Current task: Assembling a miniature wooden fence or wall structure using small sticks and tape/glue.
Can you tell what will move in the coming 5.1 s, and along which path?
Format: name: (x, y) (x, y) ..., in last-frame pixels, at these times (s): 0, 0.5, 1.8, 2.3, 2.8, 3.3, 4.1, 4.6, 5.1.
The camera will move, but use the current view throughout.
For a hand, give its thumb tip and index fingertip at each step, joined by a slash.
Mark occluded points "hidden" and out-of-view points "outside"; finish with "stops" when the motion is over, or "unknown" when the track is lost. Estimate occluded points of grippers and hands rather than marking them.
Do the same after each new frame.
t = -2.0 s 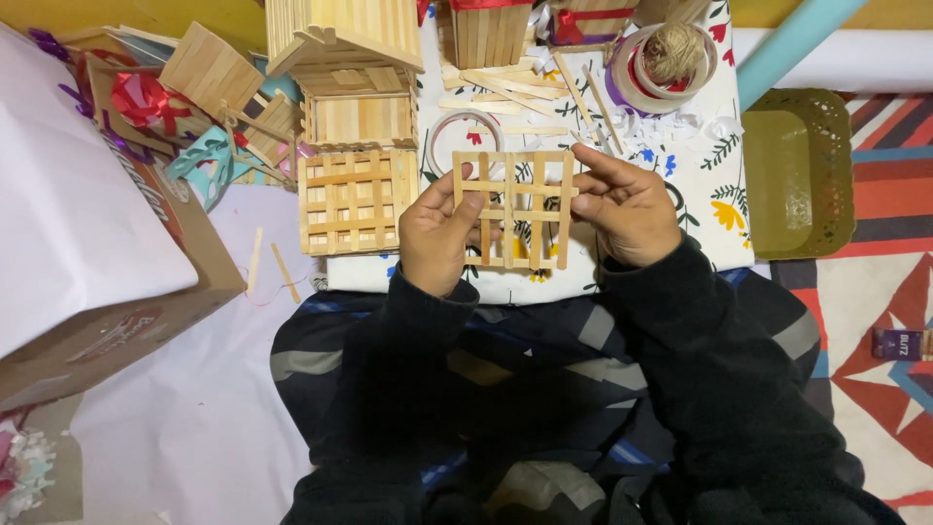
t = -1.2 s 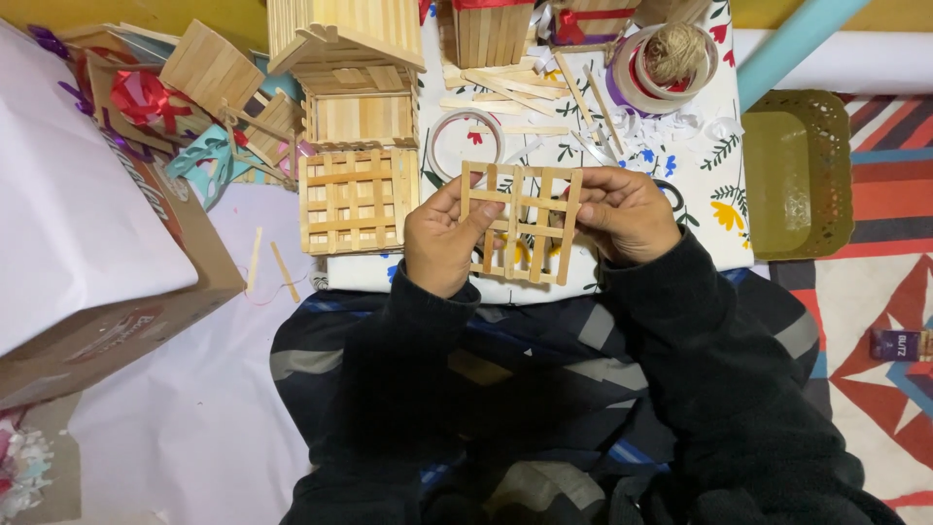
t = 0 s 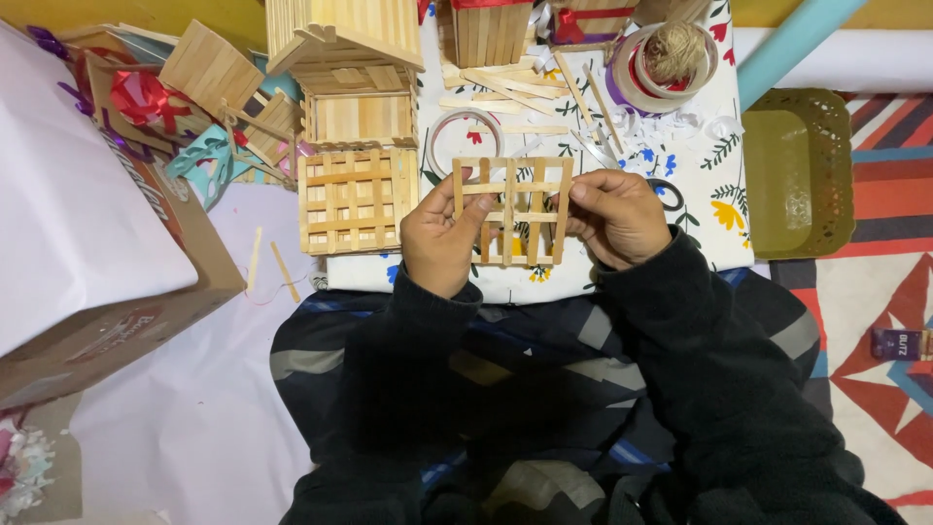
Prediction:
popsicle-stick lattice fence panel: (510, 211) (511, 206) (531, 201) (530, 202) (521, 223) (534, 226) (526, 228) (519, 227) (543, 157)
left hand: (486, 200)/(467, 170) (487, 199)/(470, 173) (481, 199)/(492, 183) (475, 195)/(474, 179) (468, 207)/(459, 175) (477, 201)/(474, 193) (473, 198)/(471, 199) (467, 186)/(464, 184) (474, 191)/(407, 154)
right hand: (577, 189)/(575, 188) (560, 185)/(569, 172) (570, 179)/(585, 166) (578, 174)/(587, 168) (566, 191)/(579, 157) (577, 176)/(579, 161) (592, 163)/(578, 174) (564, 194)/(573, 184) (600, 173)/(612, 155)

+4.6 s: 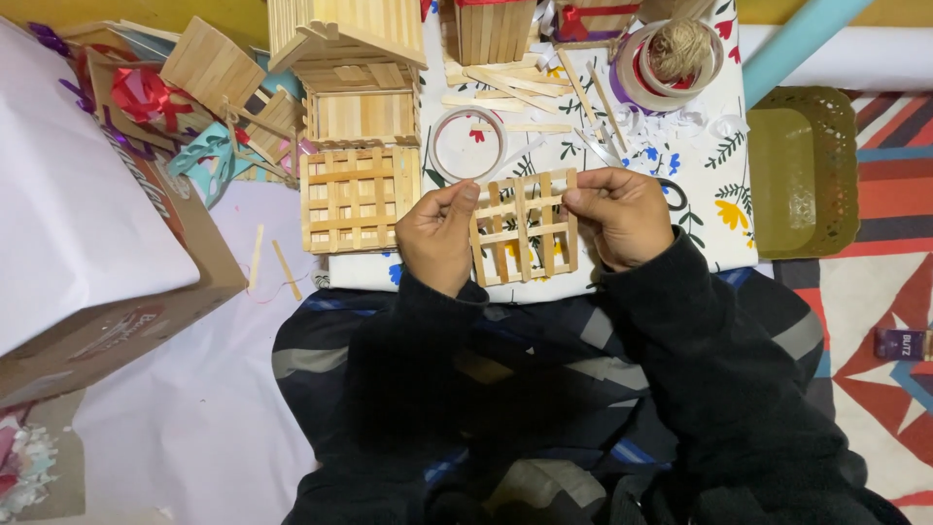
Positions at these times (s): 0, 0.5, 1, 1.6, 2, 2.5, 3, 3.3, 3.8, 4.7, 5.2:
popsicle-stick lattice fence panel: (522, 227) (546, 158) (517, 169) (501, 184) (502, 185) (499, 182) (519, 176) (544, 206) (542, 188) (541, 195) (516, 213)
left hand: (470, 186)/(466, 184) (477, 191)/(409, 153) (503, 212)/(480, 161) (518, 218)/(491, 177) (516, 219)/(490, 178) (510, 215)/(485, 183) (468, 196)/(484, 207) (495, 208)/(504, 218) (531, 232)/(513, 206) (518, 222)/(497, 187) (466, 190)/(466, 194)
right hand: (566, 194)/(576, 184) (603, 174)/(614, 155) (564, 197)/(585, 161) (547, 208)/(558, 169) (551, 208)/(554, 180) (541, 208)/(540, 183) (540, 218)/(545, 193) (562, 200)/(565, 195) (589, 175)/(577, 185) (592, 166)/(597, 161) (566, 207)/(570, 194)

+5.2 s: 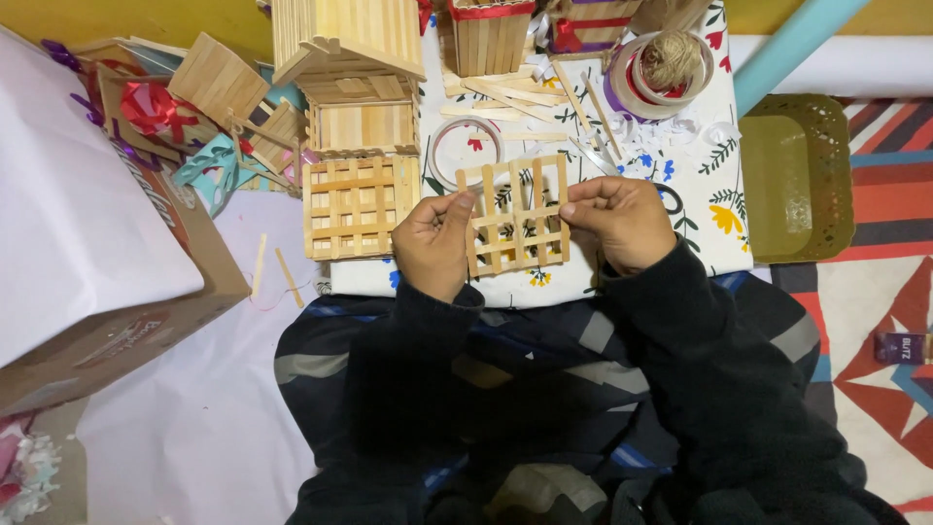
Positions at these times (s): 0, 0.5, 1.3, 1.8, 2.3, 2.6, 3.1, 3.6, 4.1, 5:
popsicle-stick lattice fence panel: (515, 216) (524, 231) (531, 236) (529, 235) (525, 235) (527, 237) (526, 237) (524, 237) (524, 237) (533, 227)
left hand: (465, 193)/(465, 197) (477, 219)/(470, 202) (480, 239)/(481, 218) (486, 259)/(482, 219) (490, 251)/(498, 239) (502, 279)/(499, 244) (502, 282)/(497, 240) (498, 268)/(493, 245) (492, 271)/(489, 228) (493, 251)/(498, 214)
right hand: (564, 210)/(569, 196) (583, 220)/(573, 205) (581, 224)/(572, 215) (577, 248)/(572, 223) (556, 258)/(533, 234) (530, 283)/(534, 234) (537, 279)/(534, 242) (538, 272)/(537, 245) (541, 271)/(534, 240) (585, 218)/(611, 140)

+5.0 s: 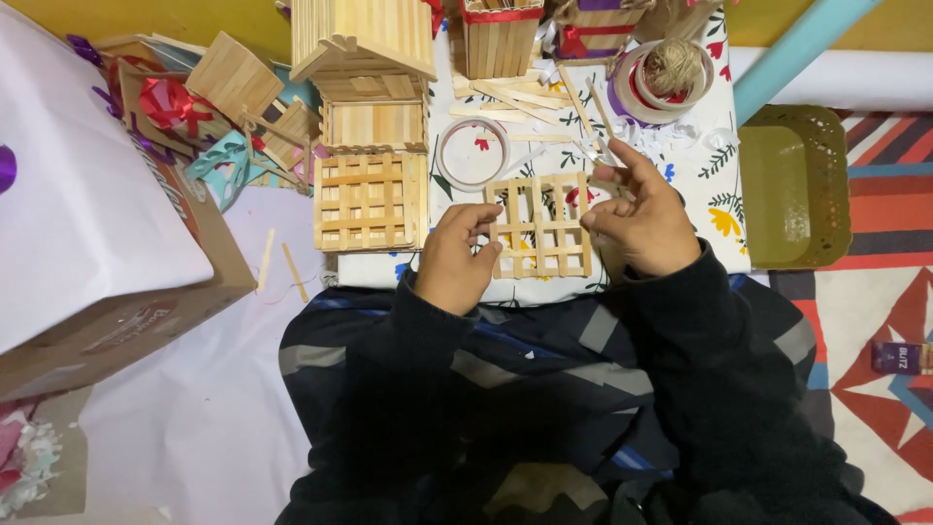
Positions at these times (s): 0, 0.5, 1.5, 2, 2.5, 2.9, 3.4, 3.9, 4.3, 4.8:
popsicle-stick lattice fence panel: (536, 226) (542, 212) (528, 191) (532, 199) (545, 220) (543, 217) (539, 226) (546, 235) (542, 242) (542, 242)
single wooden craft stick: (515, 102) (515, 102) (515, 102) (515, 102) (515, 102) (515, 102) (515, 102) (515, 102) (515, 100) (535, 89)
left hand: (497, 249)/(502, 213) (507, 235)/(507, 205) (499, 225)/(493, 196) (508, 228)/(507, 204) (503, 224)/(496, 213) (498, 219)/(501, 224) (500, 221)/(493, 222) (509, 229)/(493, 226) (495, 224)/(489, 226) (499, 227)/(489, 223)
right hand: (588, 219)/(614, 143) (592, 207)/(600, 162) (587, 204)/(580, 192) (576, 203)/(587, 196) (598, 220)/(598, 210) (591, 209)/(597, 187) (588, 217)/(590, 208) (580, 131)/(576, 120) (566, 110)/(566, 109) (575, 99)/(572, 96)

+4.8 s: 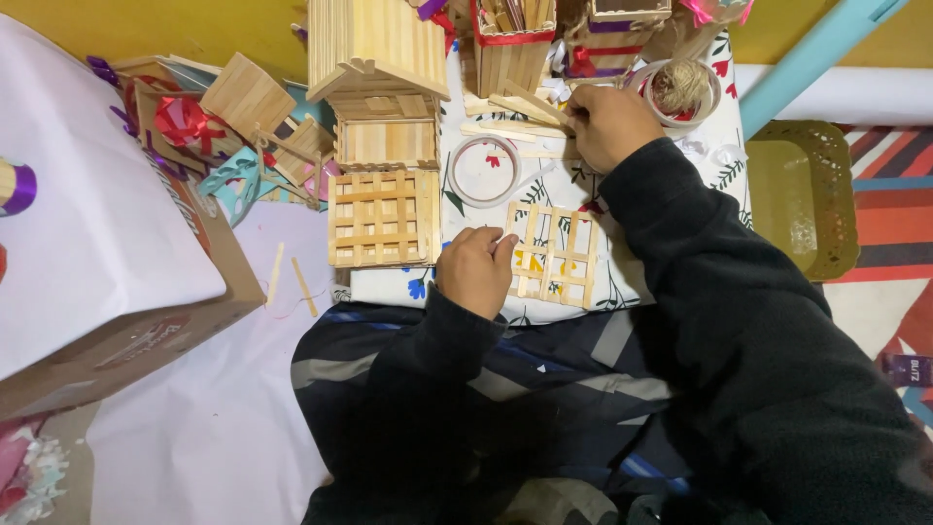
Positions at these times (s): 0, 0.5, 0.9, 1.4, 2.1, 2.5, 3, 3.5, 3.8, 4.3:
single wooden craft stick: (542, 106) (505, 225) (515, 232) (563, 237) stops
black-handled scissors: (629, 193) (629, 193) (629, 196) (634, 196) (637, 194) (639, 191) (649, 181) (584, 228) (573, 226) (573, 224)
thin roll of white tape: (484, 169) (484, 169) (484, 169) (484, 169) (484, 169) (481, 179) (489, 191) (500, 198) stops
left hand: (508, 240)/(497, 236) (507, 220)/(502, 201) (512, 231)/(480, 198) (532, 244)/(522, 234) (486, 221)/(501, 192) (502, 211)/(509, 192) (505, 220)/(516, 186) (521, 216)/(519, 187) (528, 222)/(528, 197) (528, 222)/(528, 198)
right hand: (580, 116)/(578, 113) (555, 246)/(543, 238) (643, 219)/(645, 207) (647, 248)/(656, 209) (663, 233)/(670, 189) (658, 237)/(676, 184) (712, 182)/(618, 213) (582, 266)/(570, 236) (573, 274)/(566, 236) (573, 270)/(566, 237)

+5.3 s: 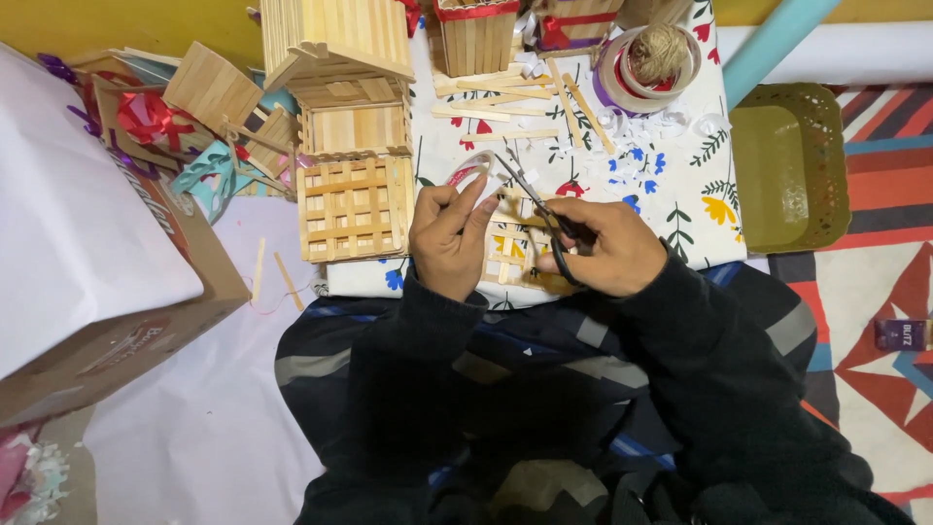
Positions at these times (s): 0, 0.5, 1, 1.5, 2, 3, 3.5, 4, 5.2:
black-handled scissors: (541, 206) (535, 210) (531, 209) (550, 200) (570, 189) (549, 217) (565, 187) (586, 158) hidden
thin roll of white tape: (468, 182) (468, 183) (467, 184) (463, 179) (448, 160) (449, 151) stops
small cut strip of white tape: hidden hidden hidden (514, 152) (534, 155) (515, 203) (534, 176) (557, 138) (535, 157)
left hand: (489, 201)/(484, 176) (493, 200)/(486, 176) (491, 202)/(486, 177) (490, 202)/(483, 176) (483, 190)/(480, 165) (476, 186)/(481, 195) (443, 196)/(449, 178) (468, 208)/(462, 195) (491, 224)/(500, 202)
right hand: (539, 267)/(543, 224) (539, 263)/(540, 224) (539, 260)/(538, 224) (548, 239)/(551, 196) (578, 230)/(585, 165) (582, 245)/(567, 188) (586, 223)/(608, 182) (611, 200)/(629, 188) (553, 153)/(554, 149)

